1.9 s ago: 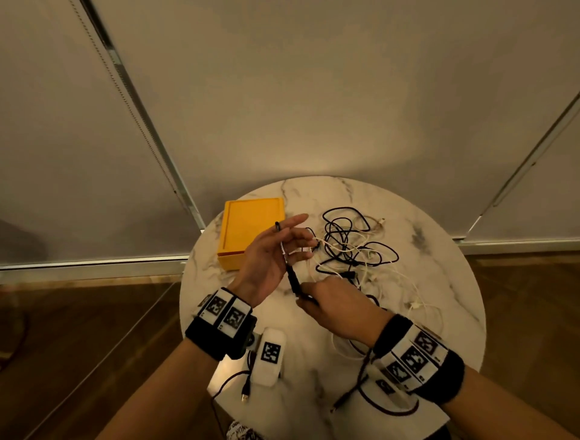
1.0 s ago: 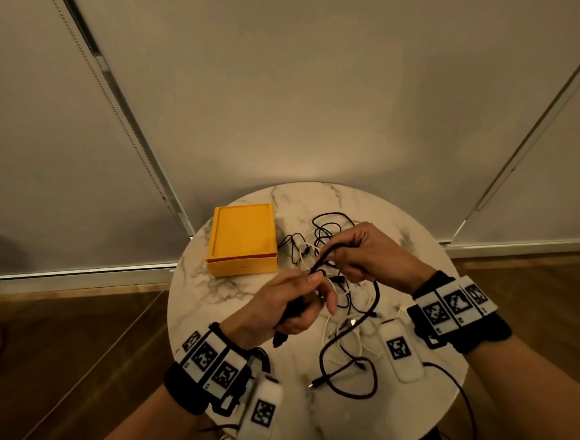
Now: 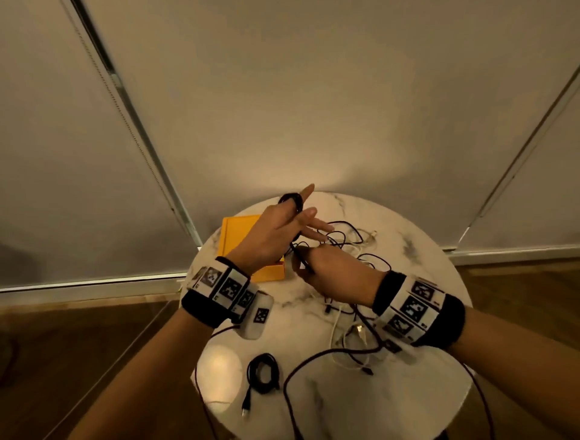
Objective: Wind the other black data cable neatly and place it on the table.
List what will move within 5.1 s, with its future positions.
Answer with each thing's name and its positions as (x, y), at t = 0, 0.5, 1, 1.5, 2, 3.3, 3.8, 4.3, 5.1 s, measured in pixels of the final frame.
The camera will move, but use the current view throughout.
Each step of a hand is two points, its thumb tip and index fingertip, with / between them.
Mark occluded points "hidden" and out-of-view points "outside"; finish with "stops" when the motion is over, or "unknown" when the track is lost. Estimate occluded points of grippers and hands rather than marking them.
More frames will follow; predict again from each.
thick black data cable: (304, 254) (309, 274) (306, 275) (313, 264) (307, 270) (272, 271) (247, 271) (279, 272) (287, 309)
left hand: (313, 209)/(316, 187) (326, 254)/(304, 266) (314, 259)/(295, 274) (303, 223)/(307, 245) (299, 237)/(310, 233) (254, 239)/(277, 248) (231, 236)/(247, 247) (299, 258)/(297, 260) (304, 280)/(303, 282)
right hand: (296, 265)/(300, 268) (326, 293)/(326, 291) (317, 264)/(298, 257) (312, 229)/(306, 248) (308, 248)/(293, 238) (286, 286)/(275, 300) (271, 326)/(264, 304) (287, 325)/(291, 327) (300, 353)/(308, 360)

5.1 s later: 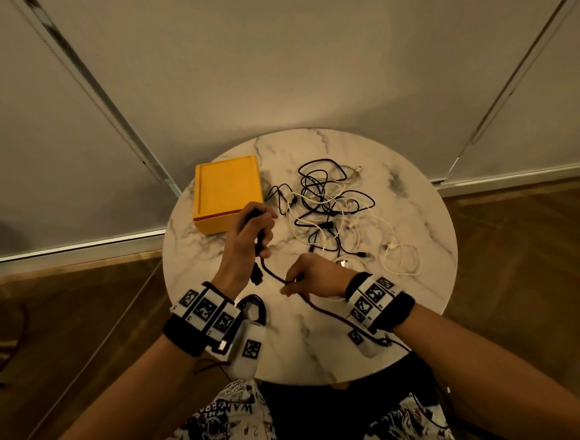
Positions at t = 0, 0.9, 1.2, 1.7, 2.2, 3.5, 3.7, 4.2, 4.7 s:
thick black data cable: (261, 249) (290, 250) (287, 284) (277, 274) (290, 254) (343, 234) (334, 238) (308, 247) (297, 267)
left hand: (272, 218)/(273, 220) (319, 239)/(312, 228) (305, 252)/(306, 264) (265, 287)/(279, 279) (297, 256)/(300, 240) (299, 276)/(299, 275) (266, 244)/(276, 237) (290, 243)/(297, 234) (275, 223)/(297, 250)
right hand: (280, 291)/(289, 296) (272, 305)/(268, 306) (279, 293)/(278, 294) (274, 288)/(281, 260) (295, 252)/(295, 258) (357, 218)/(361, 232) (346, 227)/(352, 243) (318, 233)/(317, 248) (305, 254)/(305, 268)

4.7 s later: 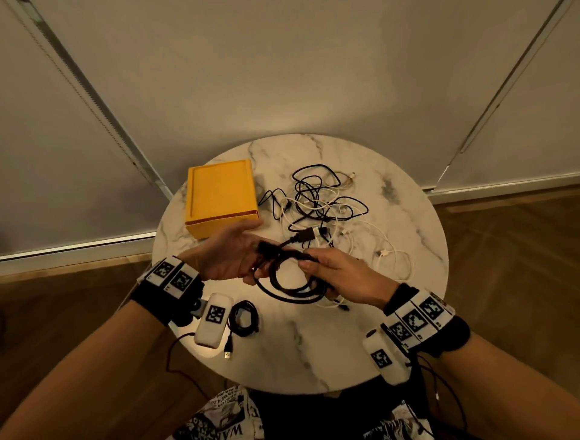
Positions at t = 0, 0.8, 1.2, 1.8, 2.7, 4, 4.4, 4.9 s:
thick black data cable: (292, 274) (299, 300) (312, 246) (298, 259) (288, 279) (290, 263) (266, 264) (292, 260)
left hand: (270, 229)/(292, 256) (291, 295)/(293, 293) (280, 271)/(276, 265) (266, 265)/(279, 258) (271, 266)/(265, 245) (268, 241)/(282, 241) (241, 236)/(257, 242) (273, 233)/(286, 239)
right hand: (300, 261)/(300, 276) (296, 278)/(305, 287) (322, 231)/(326, 246) (308, 246)/(314, 260) (285, 272)/(289, 281) (289, 244)/(287, 255) (315, 267)/(295, 270) (291, 254)/(286, 254)

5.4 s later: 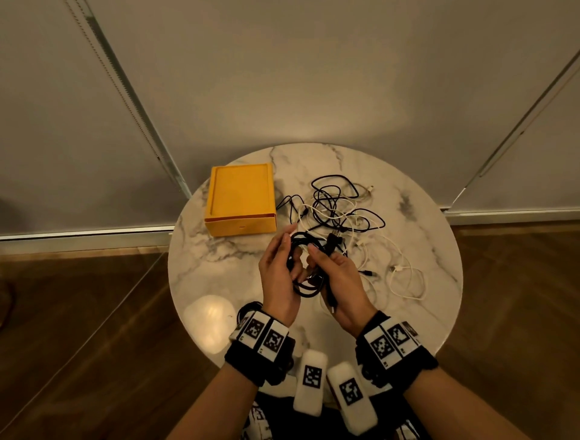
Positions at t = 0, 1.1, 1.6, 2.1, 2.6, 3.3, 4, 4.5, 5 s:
thick black data cable: (309, 263) (254, 314) (253, 317) (255, 317) (258, 309) (285, 282) (305, 289) (292, 285) (282, 276)
left hand: (287, 237)/(298, 230) (238, 303)/(244, 297) (241, 305)/(241, 300) (244, 299)/(247, 302) (251, 290)/(252, 296) (284, 267)/(285, 257) (295, 271)/(299, 265) (282, 268)/(283, 263) (264, 253)/(266, 252)
right hand: (310, 248)/(308, 256) (262, 312)/(263, 311) (258, 310)/(272, 315) (263, 304)/(275, 322) (273, 297)/(277, 315) (299, 268)/(294, 273) (311, 262)/(299, 264) (329, 247)/(322, 252) (321, 277)/(319, 285)

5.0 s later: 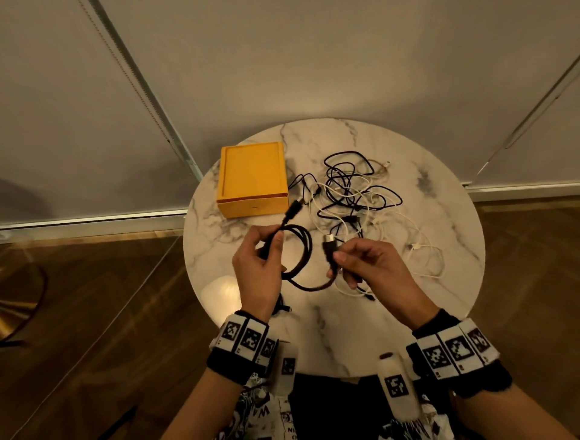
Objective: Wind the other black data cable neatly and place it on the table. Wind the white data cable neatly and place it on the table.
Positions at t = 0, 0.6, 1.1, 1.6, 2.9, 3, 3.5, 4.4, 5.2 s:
thick black data cable: (295, 254) (321, 267) (315, 262) (304, 245) (258, 295) (258, 294) (273, 294) stops
white data cable: (340, 216) (340, 216) (340, 216) (340, 216) (340, 216) (340, 216) (340, 216) (373, 218) (379, 116)
left hand: (277, 232)/(278, 230) (309, 246)/(311, 245) (307, 248)/(311, 247) (291, 232)/(295, 232) (255, 299)/(258, 280) (255, 299)/(255, 280) (304, 271)/(316, 271) (355, 230)/(345, 238) (323, 90)/(330, 102)
right hand: (336, 254)/(334, 263) (309, 248)/(310, 249) (315, 251)/(314, 245) (319, 233)/(299, 232) (276, 294)/(281, 292) (283, 295)/(287, 295) (375, 280)/(372, 280) (398, 306)/(395, 316) (358, 155)/(351, 167)

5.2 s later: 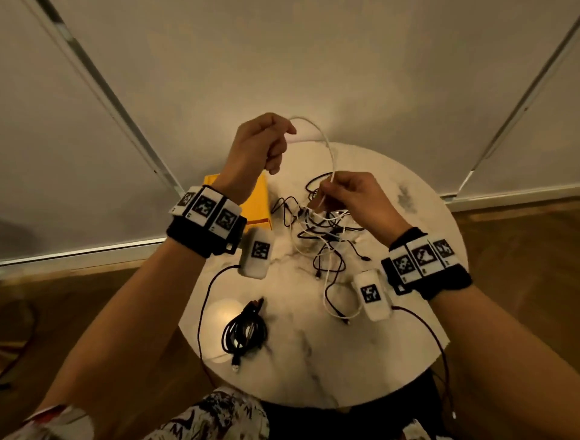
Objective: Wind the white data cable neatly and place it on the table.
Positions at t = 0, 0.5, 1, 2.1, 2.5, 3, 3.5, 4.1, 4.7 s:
white data cable: (328, 154) (394, 192) hidden (382, 112) (381, 127) (436, 185) (404, 231) (288, 284) (304, 324)
left hand: (283, 127)/(290, 138) (350, 244)/(353, 240) unknown
right hand: (324, 184)/(319, 196) (430, 197)/(425, 210) unknown

